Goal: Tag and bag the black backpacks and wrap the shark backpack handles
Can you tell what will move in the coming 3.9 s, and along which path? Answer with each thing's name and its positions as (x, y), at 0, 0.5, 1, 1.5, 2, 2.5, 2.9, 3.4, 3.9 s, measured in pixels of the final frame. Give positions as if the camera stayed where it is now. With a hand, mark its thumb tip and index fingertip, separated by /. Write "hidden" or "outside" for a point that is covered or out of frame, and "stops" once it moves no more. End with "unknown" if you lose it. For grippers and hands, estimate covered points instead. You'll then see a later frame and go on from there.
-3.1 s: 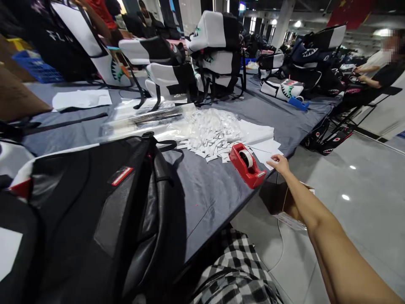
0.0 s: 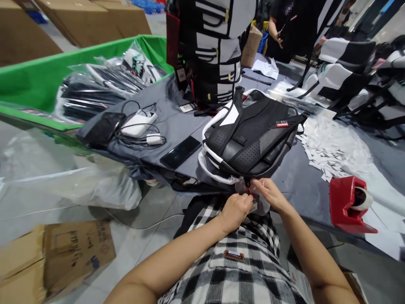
thin white wrapping sheet: (256, 198) (256, 199) (260, 202) (244, 195) (252, 192) (251, 197) (243, 190) (247, 192) (248, 191)
left hand: (253, 201)/(251, 203) (247, 188)/(244, 182) (244, 180)/(240, 179) (242, 183)/(239, 184) (247, 184)/(243, 182) (247, 185)/(245, 188) (243, 186)/(242, 184) (249, 186)/(250, 180) (250, 186)/(253, 179)
right hand: (249, 180)/(254, 192) (249, 182)/(252, 187) (259, 177)/(259, 182) (243, 187)/(241, 189) (250, 189)/(248, 184) (243, 189)/(242, 187) (247, 182)/(247, 188) (250, 180)/(251, 186) (250, 180)/(252, 186)

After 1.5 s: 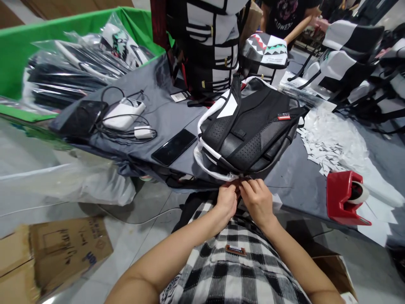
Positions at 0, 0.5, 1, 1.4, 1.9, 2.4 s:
thin white wrapping sheet: (244, 193) (252, 190) (251, 194) (242, 188) (247, 190) (248, 189)
left hand: (241, 180)/(239, 181) (247, 181)/(242, 179) (247, 182)/(245, 186) (243, 183)/(242, 181) (250, 185)/(250, 177) (251, 184)/(254, 176)
right hand: (243, 185)/(241, 187) (250, 186)/(248, 182) (243, 187)/(242, 184) (247, 179)/(247, 185) (250, 178)/(251, 184) (251, 177)/(252, 183)

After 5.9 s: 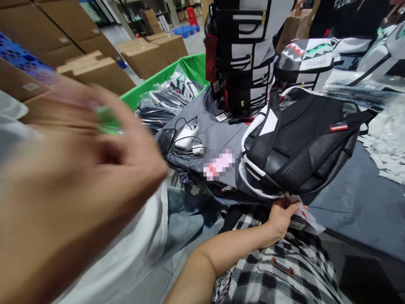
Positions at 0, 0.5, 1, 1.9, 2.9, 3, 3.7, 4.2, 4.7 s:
black and white shark backpack: (301, 144) (301, 144) (301, 144) (301, 144) (301, 144) (301, 144) (301, 144) (301, 144) (335, 199)
thin white wrapping sheet: (304, 214) (304, 214) (304, 217) (293, 207) (300, 212) (299, 211) (303, 215) (306, 224) (365, 270)
left hand: (304, 203)/(298, 201) (304, 203)/(297, 200) (304, 203)/(296, 201) (305, 204)/(297, 199) (299, 199)/(295, 196) (300, 198)/(296, 196) (302, 199)/(294, 193) (303, 211)/(301, 204) (272, 196)/(278, 210)

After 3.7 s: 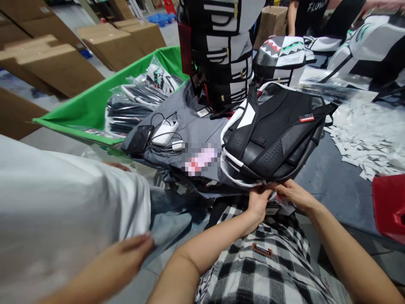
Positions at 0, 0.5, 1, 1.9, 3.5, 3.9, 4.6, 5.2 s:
black and white shark backpack: (273, 136) (273, 136) (298, 179) (284, 181) (284, 174) (286, 180) (275, 177) (290, 178)
thin white wrapping sheet: (280, 200) (284, 208) (329, 237) stops
left hand: (276, 184)/(271, 180) (277, 195)/(277, 189) (244, 181)/(251, 194) (267, 101)/(262, 102) (239, 95)/(240, 106) (274, 75)/(261, 88) (304, 111)/(304, 104) (330, 135)/(331, 140)
right hand: (270, 183)/(277, 192) (280, 192)/(282, 195) (340, 212)/(332, 208) (311, 140)/(306, 135) (255, 117)/(257, 123) (265, 112)/(263, 110) (348, 116)/(351, 124) (358, 129)/(366, 130)

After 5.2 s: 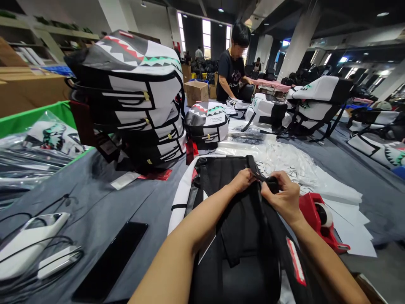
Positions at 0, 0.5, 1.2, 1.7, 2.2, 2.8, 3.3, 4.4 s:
black and white shark backpack: (237, 235) (236, 244) (227, 232) (225, 230) (222, 238) (226, 206) (224, 204) (223, 204)
left hand: (255, 177)/(258, 181) (257, 171)/(259, 173) (212, 175)/(212, 172) (214, 171)/(213, 160) (210, 179)/(211, 177) (236, 185)/(232, 169) (237, 186)/(232, 169) unknown
right hand: (262, 184)/(266, 183) (260, 164)/(264, 161) (236, 166)/(240, 155) (236, 172)/(238, 165) (234, 182)/(234, 178) (233, 172)/(234, 168) (239, 169)/(239, 163) (241, 172)/(234, 162)

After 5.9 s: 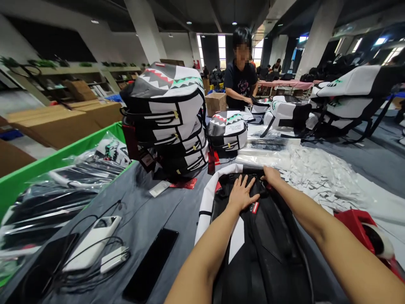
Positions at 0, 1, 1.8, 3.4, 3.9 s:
black and white shark backpack: (254, 241) (256, 228) (252, 232) (204, 249) (204, 249)
right hand: (262, 179)/(264, 172) (223, 177)/(215, 171) (235, 208)/(229, 202) unknown

